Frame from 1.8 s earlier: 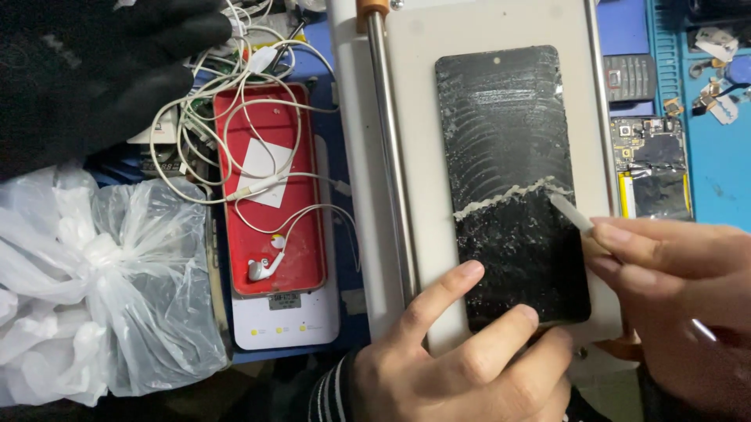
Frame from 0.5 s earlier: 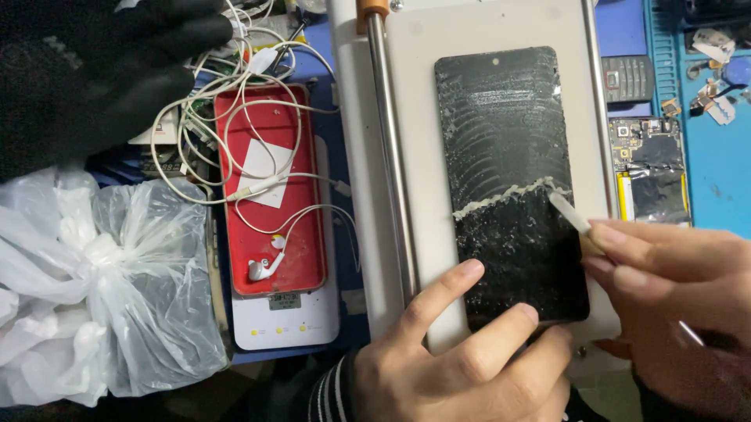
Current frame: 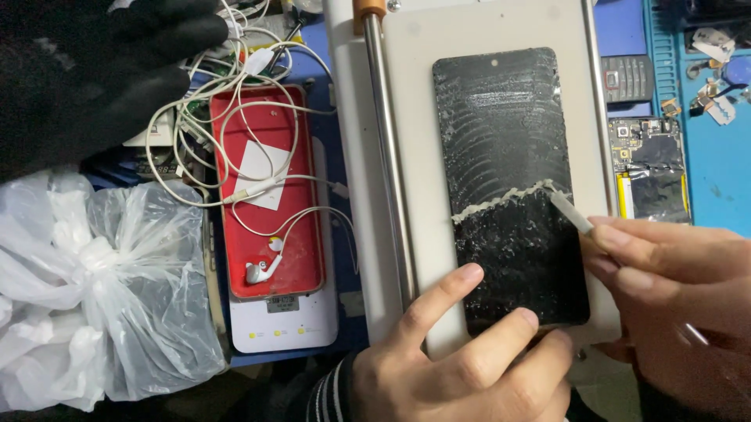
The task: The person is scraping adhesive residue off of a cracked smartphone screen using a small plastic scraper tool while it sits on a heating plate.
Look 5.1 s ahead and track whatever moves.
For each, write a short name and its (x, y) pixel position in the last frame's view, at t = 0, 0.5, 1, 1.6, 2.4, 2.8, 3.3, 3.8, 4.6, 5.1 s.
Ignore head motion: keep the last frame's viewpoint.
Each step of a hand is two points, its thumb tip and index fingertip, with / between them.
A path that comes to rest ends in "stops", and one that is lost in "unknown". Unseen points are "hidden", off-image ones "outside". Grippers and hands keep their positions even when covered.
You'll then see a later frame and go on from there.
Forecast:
small flat-bladed scraper tool: (582, 225) (582, 220) (589, 220) (599, 244) (590, 240) (579, 224) (582, 220) (585, 223) (581, 223) (581, 214)
left hand: (565, 363)/(576, 356) (567, 362)/(574, 358) (571, 365)/(577, 362) (575, 367)/(584, 363) (573, 364)/(580, 360) (568, 365)/(577, 363) (576, 365)/(588, 365) stops
right hand: (638, 254)/(675, 217) (588, 305)/(586, 268) (599, 246)/(600, 224) (626, 247)/(631, 207) (607, 290)/(585, 270) (600, 279)/(584, 260) (591, 287)/(588, 287) (600, 287)/(589, 270) (589, 290)/(588, 270) (583, 275)/(570, 261)

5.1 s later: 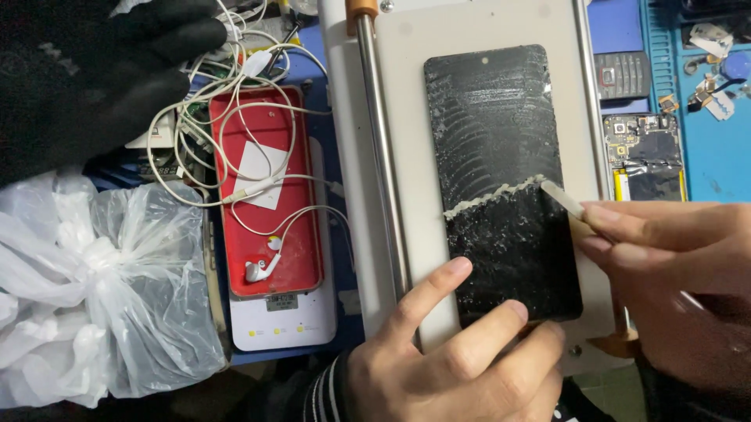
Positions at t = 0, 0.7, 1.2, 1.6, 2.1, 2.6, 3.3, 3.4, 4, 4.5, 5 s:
small flat-bladed scraper tool: (575, 210) (592, 229) (587, 237) (582, 226) (578, 220) (583, 219) (577, 209) (587, 230) (579, 202) stops
right hand: (578, 270)/(565, 257) (611, 261)/(600, 252) (595, 272)/(577, 260) (605, 270)/(586, 259) (602, 266)/(592, 254) (593, 273)/(577, 252) (599, 276)/(578, 253) (601, 269)/(576, 256) (599, 289)/(577, 266) (606, 289)/(581, 265) (605, 299)/(581, 260)

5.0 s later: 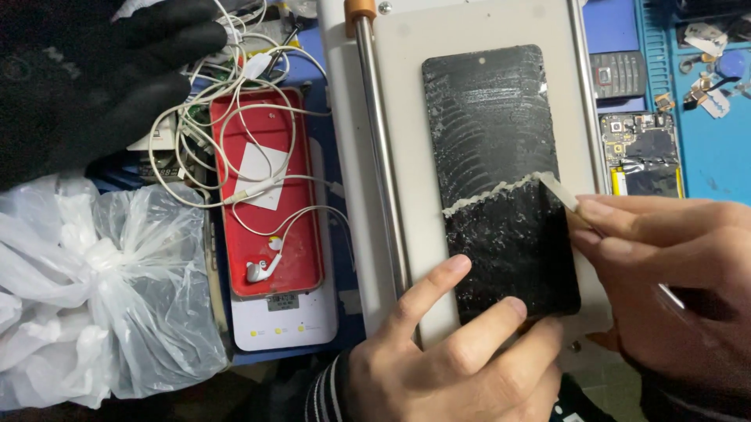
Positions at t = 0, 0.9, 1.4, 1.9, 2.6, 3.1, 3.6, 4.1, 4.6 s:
small flat-bladed scraper tool: (571, 204) (603, 251) (611, 239) (605, 235) (604, 243) (607, 237) (607, 222) (609, 241) (605, 224)
left hand: (553, 359)/(565, 353) (577, 289)/(598, 278) (564, 271)/(564, 260) (569, 280)/(573, 266) (565, 294)/(578, 285) stops
right hand: (599, 296)/(574, 258) (671, 295)/(633, 253) (659, 300)/(622, 250) (643, 291)/(655, 256) (618, 274)/(664, 277) (631, 277)/(666, 270) (631, 286)/(616, 259) (638, 272)/(650, 255) (588, 284)/(586, 248)

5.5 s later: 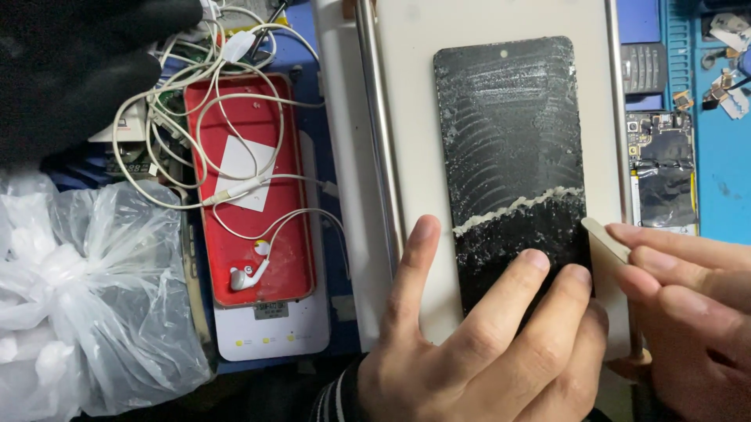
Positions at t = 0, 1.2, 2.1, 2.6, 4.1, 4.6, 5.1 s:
small flat-bladed scraper tool: (615, 249) (617, 229) (615, 212) (615, 225) (613, 225) stops
right hand: (636, 290)/(680, 290) (629, 267)/(673, 255) (625, 256)/(674, 258) (631, 266)/(667, 263) (651, 273)/(613, 237) (606, 292)/(582, 265) (615, 253)/(645, 255)

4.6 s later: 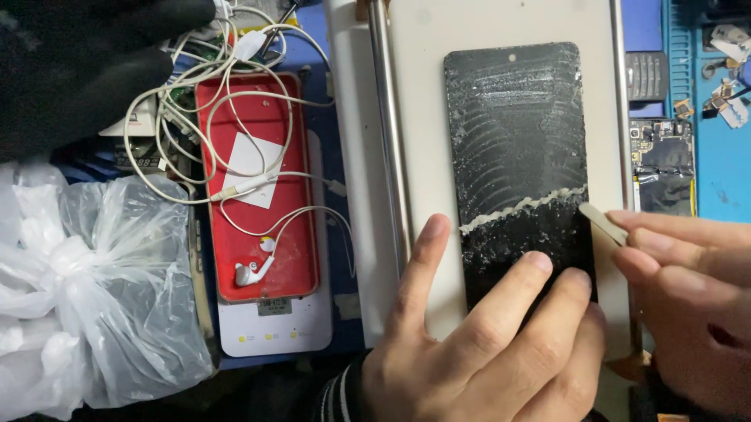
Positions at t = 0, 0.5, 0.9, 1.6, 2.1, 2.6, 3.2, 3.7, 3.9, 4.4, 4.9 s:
small flat-bladed scraper tool: (614, 232) (613, 234) (604, 215) (601, 225) (602, 218) (598, 220) (602, 200) (599, 208) stops
left hand: (586, 307)/(598, 311) (589, 315)/(599, 312) (586, 316)/(596, 314) (586, 314)/(594, 310) (589, 317)/(596, 307) (588, 315)/(594, 307) (586, 316)/(594, 310) (593, 323)/(601, 314) (591, 327)/(603, 317) (592, 322)/(608, 314) (585, 317)/(602, 311)
right hand: (605, 295)/(581, 268) (615, 256)/(645, 258) (611, 266)/(648, 246) (612, 265)/(644, 252) (608, 259)/(640, 267) (614, 268)/(623, 254) (605, 269)/(616, 244) (580, 317)/(596, 245) (610, 259)/(602, 254) (599, 279)/(606, 250) (617, 272)/(612, 232)

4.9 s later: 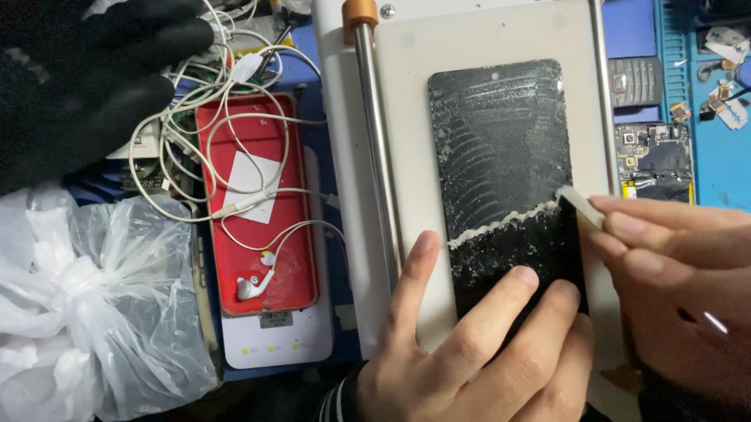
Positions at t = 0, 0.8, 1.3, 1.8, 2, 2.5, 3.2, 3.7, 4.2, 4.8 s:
small flat-bladed scraper tool: (593, 216) (598, 240) (599, 233) (602, 227) (600, 210) (597, 210) (603, 207) (601, 213) (606, 212) (597, 191)
right hand: (612, 276)/(605, 236) (605, 327)/(640, 295) (595, 284)/(614, 271) (631, 279)/(626, 257) (574, 270)/(588, 248) (603, 272)/(601, 254) (575, 289)/(577, 253) (608, 259)/(607, 265) (581, 263)/(600, 250) (609, 250)/(598, 248)

